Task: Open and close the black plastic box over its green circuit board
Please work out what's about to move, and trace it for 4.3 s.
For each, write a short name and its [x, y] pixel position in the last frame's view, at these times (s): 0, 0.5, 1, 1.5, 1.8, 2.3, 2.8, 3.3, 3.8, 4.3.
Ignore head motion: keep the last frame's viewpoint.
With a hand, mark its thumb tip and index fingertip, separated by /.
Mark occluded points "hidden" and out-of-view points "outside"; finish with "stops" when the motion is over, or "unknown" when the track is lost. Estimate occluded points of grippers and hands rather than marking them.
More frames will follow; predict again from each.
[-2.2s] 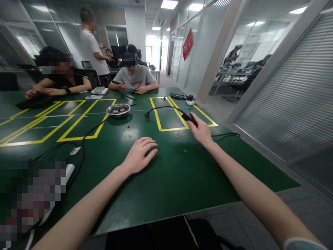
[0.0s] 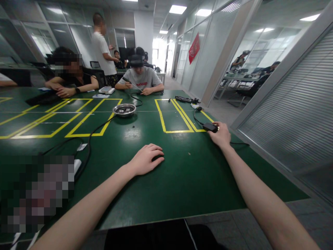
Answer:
black plastic box lid: [210, 126] [211, 126] [210, 127] [211, 127] [200, 132] [163, 151] [162, 152] [163, 145] stops
black plastic box base: [209, 129] [209, 132] [208, 130] [209, 130] [199, 139] [171, 161] [162, 164] stops
green circuit board with power cord: hidden [209, 130] [212, 130] [214, 129] [201, 137] [171, 156] [169, 155] [168, 154] [160, 157] [160, 156]
left hand: [163, 159]/[164, 158] [164, 159]/[165, 158] [164, 160]/[165, 158] [164, 160]/[165, 158] [165, 160]/[165, 158] [166, 163]/[166, 151] [167, 171]/[164, 156] [163, 169]/[163, 150] [161, 166]/[164, 148] [158, 163]/[164, 150]
right hand: [208, 131]/[211, 125] [215, 128]/[214, 128] [209, 129]/[210, 130] [208, 130]/[213, 128] unknown

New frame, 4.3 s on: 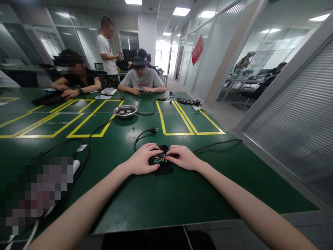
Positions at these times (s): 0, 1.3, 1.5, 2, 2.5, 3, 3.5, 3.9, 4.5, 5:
green circuit board with power cord: [160, 159] [160, 158] [158, 158] [159, 156] [161, 167] [160, 165] stops
left hand: [157, 167]/[163, 154] [157, 158]/[156, 154] [153, 151]/[148, 156] [153, 148]/[147, 156] [153, 156]/[140, 165] [153, 155]/[142, 163] [155, 156]/[147, 167] [155, 157]/[147, 166] [156, 156]/[149, 163] [153, 151]/[154, 146]
right hand: [165, 159]/[166, 160] [165, 158]/[163, 155] [165, 157]/[163, 155] [168, 151]/[171, 156] [171, 156]/[180, 163] [171, 157]/[180, 163] [169, 159]/[174, 164] [168, 155]/[168, 156] [169, 154]/[167, 151] [168, 154]/[166, 149]

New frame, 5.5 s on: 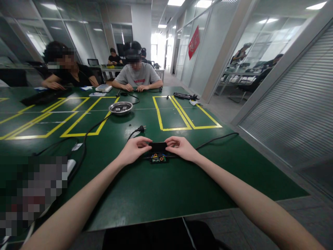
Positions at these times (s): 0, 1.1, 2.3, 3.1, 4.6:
black plastic box lid: [158, 147] [158, 149] [158, 155] [161, 155] [165, 156]
left hand: [152, 148]/[152, 144] [153, 144]/[152, 146] [155, 152]/[153, 152] [155, 146]/[158, 148] [170, 170]/[157, 156]
right hand: [165, 149]/[163, 145] [165, 145]/[164, 146] [167, 160]/[168, 158] [160, 158]/[162, 154] [163, 163]/[168, 160]

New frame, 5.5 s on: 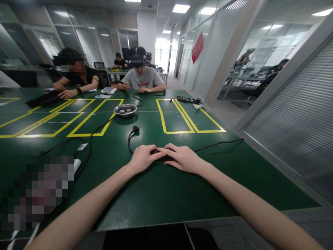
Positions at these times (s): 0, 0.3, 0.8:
black plastic box lid: [162, 153] [178, 134] [214, 128]
black plastic box base: [164, 159] [178, 138] [214, 131]
left hand: [164, 153]/[155, 157] [159, 147]/[158, 143] [163, 157]/[163, 155]
right hand: [165, 164]/[157, 150] [178, 140]/[177, 131] [211, 131]/[217, 130]

